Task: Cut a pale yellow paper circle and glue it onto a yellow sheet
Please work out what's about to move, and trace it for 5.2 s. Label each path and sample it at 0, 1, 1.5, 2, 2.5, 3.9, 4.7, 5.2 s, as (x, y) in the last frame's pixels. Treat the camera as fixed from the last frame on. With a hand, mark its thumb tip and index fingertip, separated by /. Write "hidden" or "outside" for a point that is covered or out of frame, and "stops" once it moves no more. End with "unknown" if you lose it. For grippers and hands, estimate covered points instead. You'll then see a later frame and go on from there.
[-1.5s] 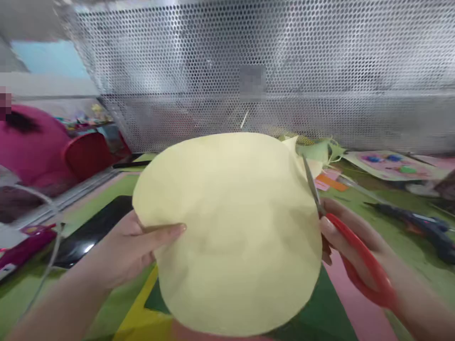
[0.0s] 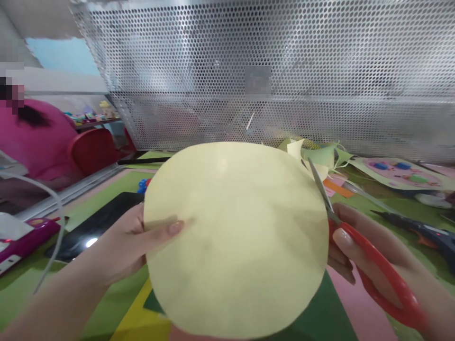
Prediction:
pale yellow paper circle: (237, 237) (241, 242) (241, 244) (243, 247) (240, 250) (237, 256) (234, 260) (233, 258)
red-handled scissors: (346, 234) (352, 240) (351, 239) (349, 239) (345, 239) (341, 239) (340, 242) (342, 243)
left hand: (186, 223)/(193, 206) (188, 221)/(196, 200) (192, 225)/(195, 198) (191, 228)/(192, 200) (192, 231)/(196, 204) (191, 237)/(197, 212) (199, 237)/(199, 215) (199, 234)/(197, 208)
right hand: (334, 226)/(332, 249) (334, 239)/(317, 208) (333, 227)/(323, 235) (329, 235)/(317, 237) (330, 232)/(327, 247) (315, 232)/(315, 245) (322, 233)/(324, 251) (325, 234)/(320, 248)

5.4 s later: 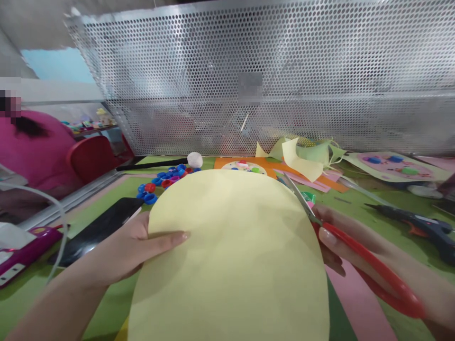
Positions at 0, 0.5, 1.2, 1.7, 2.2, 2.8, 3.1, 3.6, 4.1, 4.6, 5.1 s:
pale yellow paper circle: (230, 256) (228, 256) (224, 256) (209, 252) (201, 199) (192, 186) (191, 181) (197, 183) (202, 188) (197, 189) (196, 196)
red-handled scissors: (330, 236) (328, 234) (326, 233) (326, 175) (326, 150) (306, 205) (302, 208) (294, 213) (310, 189) (325, 167) (291, 137)
left hand: (194, 234)/(195, 214) (193, 234)/(192, 206) (192, 234)/(192, 212) (176, 223)/(177, 200) (178, 193)/(180, 192) (167, 182)/(172, 182) (157, 176)/(166, 175) (159, 176)/(168, 173) (163, 179)/(172, 176) (163, 180)/(170, 181) (163, 184)/(174, 184)
right hand: (311, 230)/(314, 243) (310, 237)/(323, 249) (310, 238)/(313, 240) unknown

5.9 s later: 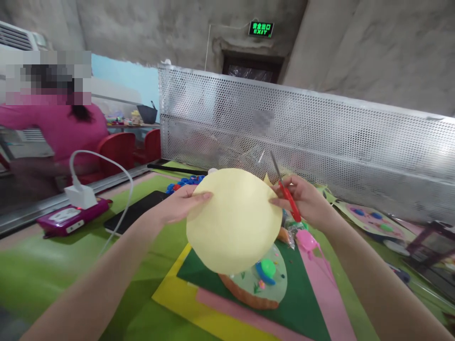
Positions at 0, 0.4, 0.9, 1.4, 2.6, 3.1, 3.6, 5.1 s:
pale yellow paper circle: (234, 220) (253, 194) (249, 207) (248, 189) (246, 190) (250, 193) (239, 191) (244, 237)
red-handled scissors: (287, 191) (315, 194) (313, 224) (303, 240) hidden (314, 239) (308, 236) hidden
left hand: (214, 195)/(218, 200) (222, 207)/(223, 202) (224, 197)/(222, 193) (221, 191)/(220, 186) (222, 199)/(213, 181) (226, 206)/(211, 183) (224, 204)/(204, 179) (220, 196)/(216, 193)
right hand: (268, 202)/(284, 190) (292, 198)/(307, 193) (294, 225)/(307, 224) (300, 239)/(288, 240) unknown

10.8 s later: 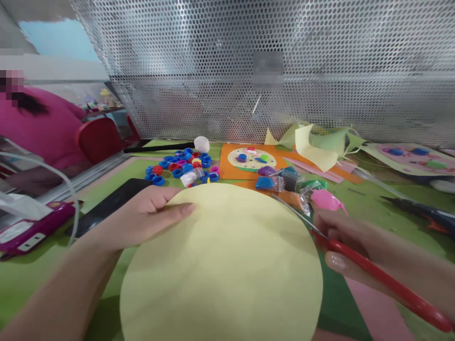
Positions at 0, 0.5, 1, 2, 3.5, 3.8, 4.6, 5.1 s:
pale yellow paper circle: (223, 265) (221, 269) (222, 273) (223, 277) (231, 286) (229, 284) (257, 179) (239, 202)
red-handled scissors: hidden (333, 250) (333, 252) (329, 257) (323, 259) (321, 258) (367, 219) (351, 211)
left hand: (197, 209)/(202, 210) (198, 212)/(197, 222) (198, 213)/(187, 227) (203, 219)/(199, 232) (212, 228)/(211, 241) (213, 229)/(216, 238) (197, 196)/(211, 179) (185, 180)/(186, 186)

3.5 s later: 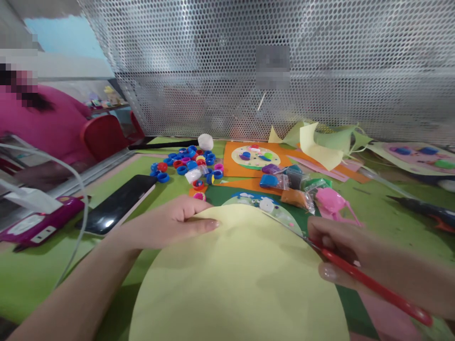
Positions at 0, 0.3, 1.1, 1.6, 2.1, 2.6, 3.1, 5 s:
pale yellow paper circle: (237, 279) (236, 278) (264, 176) (245, 199) (246, 204) (248, 209) (249, 214) hidden
red-handled scissors: (328, 256) (326, 255) (375, 216) (359, 209) (363, 209) (364, 209) (360, 207) (368, 214)
left hand: (219, 223)/(217, 236) (220, 225)/(222, 234) (204, 192)/(216, 175) (192, 176)/(192, 182) (194, 180)/(194, 186) (197, 179)/(196, 184) (202, 182)/(201, 187) unknown
right hand: (304, 263)/(327, 259) (302, 264)/(326, 257) (333, 220)/(339, 233) (345, 201)/(337, 223) (352, 199)/(348, 224) (353, 197)/(350, 222) (350, 196)/(344, 220) (357, 211)/(371, 237)

